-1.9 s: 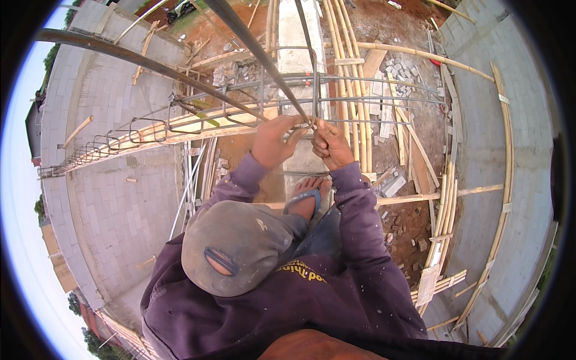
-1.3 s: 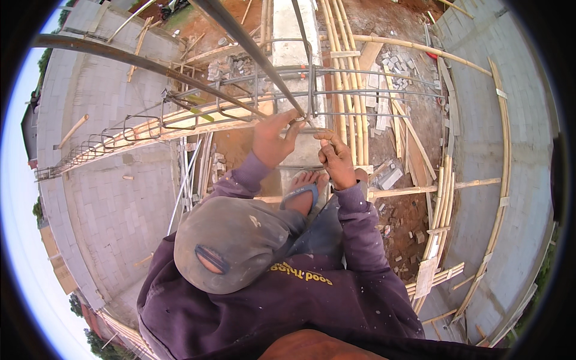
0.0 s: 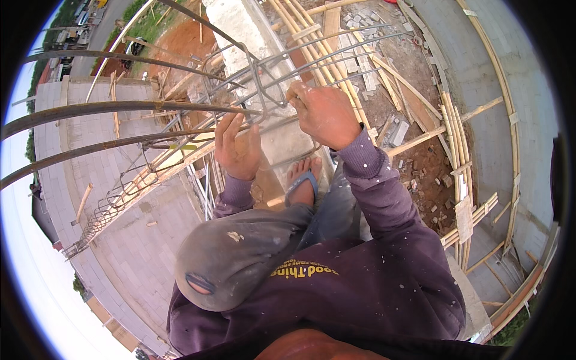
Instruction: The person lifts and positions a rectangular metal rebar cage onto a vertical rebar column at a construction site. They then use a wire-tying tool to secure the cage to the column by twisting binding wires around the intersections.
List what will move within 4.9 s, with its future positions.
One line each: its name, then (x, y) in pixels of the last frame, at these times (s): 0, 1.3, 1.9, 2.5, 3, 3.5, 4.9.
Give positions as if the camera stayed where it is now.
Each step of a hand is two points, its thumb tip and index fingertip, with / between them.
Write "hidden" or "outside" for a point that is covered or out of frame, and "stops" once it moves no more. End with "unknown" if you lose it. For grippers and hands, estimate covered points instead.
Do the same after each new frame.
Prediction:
short thin binding wire: hidden (307, 151) (296, 151) (256, 139) (258, 139) (283, 158) (267, 119)
left hand: (255, 131)/(244, 116) (281, 146)/(293, 145) (286, 142)/(299, 144) (238, 142)/(247, 154) (242, 144)/(250, 158) (272, 155)/(285, 146) (261, 128)/(271, 123)
right hand: (300, 101)/(299, 98) (319, 150)/(315, 152) (294, 168)/(295, 166) (303, 190)/(306, 208) (294, 197)/(286, 193) (299, 172)/(288, 169) (273, 141)/(275, 113)

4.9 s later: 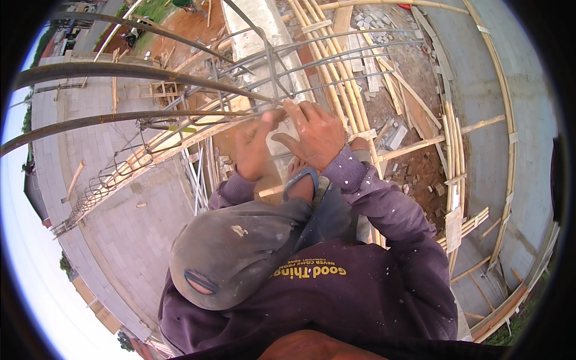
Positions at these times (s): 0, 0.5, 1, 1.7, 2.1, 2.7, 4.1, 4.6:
metal tying pincers with orange bands: hidden hidden hidden hidden hidden hidden (323, 49) (423, 117)
left hand: (270, 117)/(280, 112) (275, 117)/(279, 110) (273, 116)/(279, 110) (269, 106)/(264, 97) (272, 106)/(270, 98) (271, 108)/(270, 100) (282, 114)/(271, 102) (282, 111)/(272, 99)
right hand: (281, 132)/(287, 102) (285, 121)/(282, 99) (284, 130)/(279, 101) (285, 117)/(288, 107) (277, 114)/(286, 121) (284, 116)/(291, 109) (323, 51)/(327, 54) (454, 86)/(435, 87)

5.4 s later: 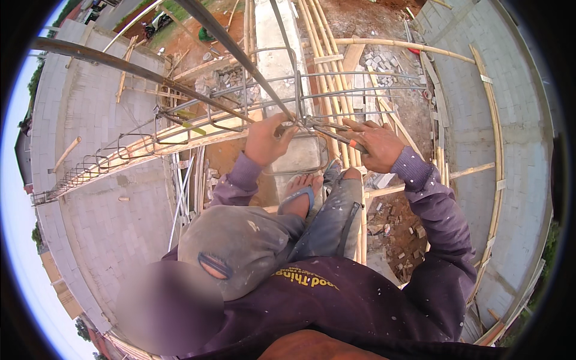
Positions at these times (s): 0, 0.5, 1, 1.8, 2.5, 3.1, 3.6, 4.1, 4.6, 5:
metal tying pincers with orange bands: (335, 131) (330, 128) (330, 132) (325, 152) (330, 149) (333, 130) (334, 133) (331, 131) (328, 149) (327, 141)
right hand: (369, 156)/(342, 131) (368, 148)/(343, 127) (344, 148)/(342, 127) (329, 153)/(321, 165) (341, 163)/(326, 138) (352, 147)/(334, 122) (351, 150)/(336, 135) (347, 149)/(341, 137) (336, 174)/(339, 153) (341, 159)/(345, 140)

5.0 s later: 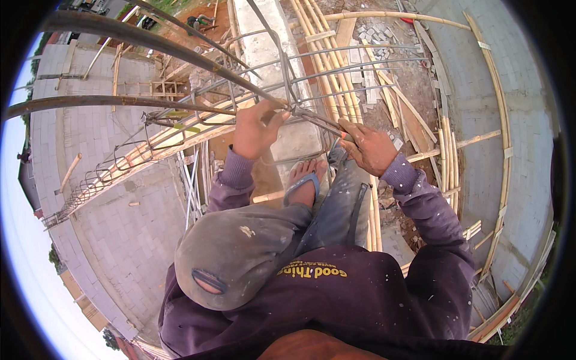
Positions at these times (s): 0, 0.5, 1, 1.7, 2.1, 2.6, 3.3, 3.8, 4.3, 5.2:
metal tying pincers with orange bands: (326, 124) (305, 151) (322, 153) (326, 122) (323, 121) (318, 124) (312, 141) (318, 140) (323, 126) (324, 127)
right hand: (343, 142)/(345, 121) (301, 173)/(300, 173) (341, 175)/(325, 159) (341, 141)/(325, 114) (337, 138)/(322, 112) (331, 137)/(330, 115) (313, 158)/(316, 170) (329, 168)/(328, 166) (341, 149)/(349, 125) (350, 146)/(356, 127)

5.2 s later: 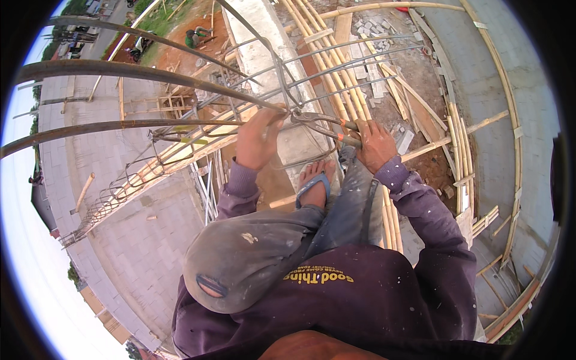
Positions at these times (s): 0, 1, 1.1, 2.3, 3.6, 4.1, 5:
metal tying pincers with orange bands: (328, 127) (328, 130) (327, 130) (315, 142) (322, 148) (311, 147) (303, 145)
left hand: (279, 123)/(281, 109) (280, 125)/(282, 111) (280, 125)/(282, 110) (280, 124)/(277, 109) (271, 149)/(277, 155) (272, 155)/(283, 159) (243, 147)/(239, 145)
right hand: (356, 143)/(359, 124) (354, 155)/(361, 126) (352, 154)/(360, 126) (327, 173)/(334, 153) (327, 175)/(320, 152) (308, 148)/(298, 135) (293, 164)/(287, 157)

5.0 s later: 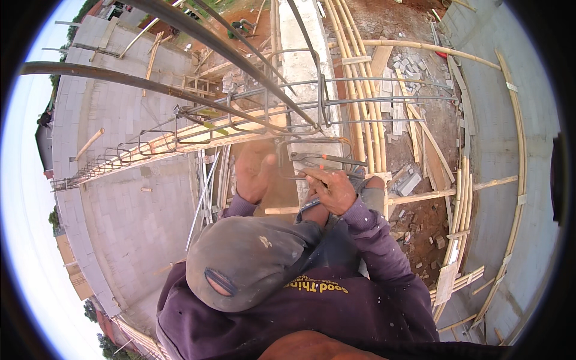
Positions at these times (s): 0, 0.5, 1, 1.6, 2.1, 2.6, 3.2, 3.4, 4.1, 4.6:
short thin binding wire: (297, 175) (372, 107) (328, 67) (293, 44) (286, 43) (335, 47) (354, 81) (357, 45) (319, 44) (316, 45)
left hand: (267, 149)/(262, 146) (276, 67)/(275, 51) (274, 60)/(274, 54) (277, 59)/(276, 54) (274, 60)/(271, 59) (269, 62)/(272, 57) (279, 60)/(285, 50) (281, 64)/(285, 50) (301, 65)/(297, 59) (314, 63)/(313, 66)
right hand: (309, 178)/(304, 169) (381, 123)/(371, 117) (340, 82)/(336, 74) (301, 57)/(302, 48) (299, 57)/(295, 47) (345, 62)/(338, 49) (358, 98)/(353, 91) (364, 60)/(358, 48) (341, 45)/(323, 42) (329, 40)/(321, 37)

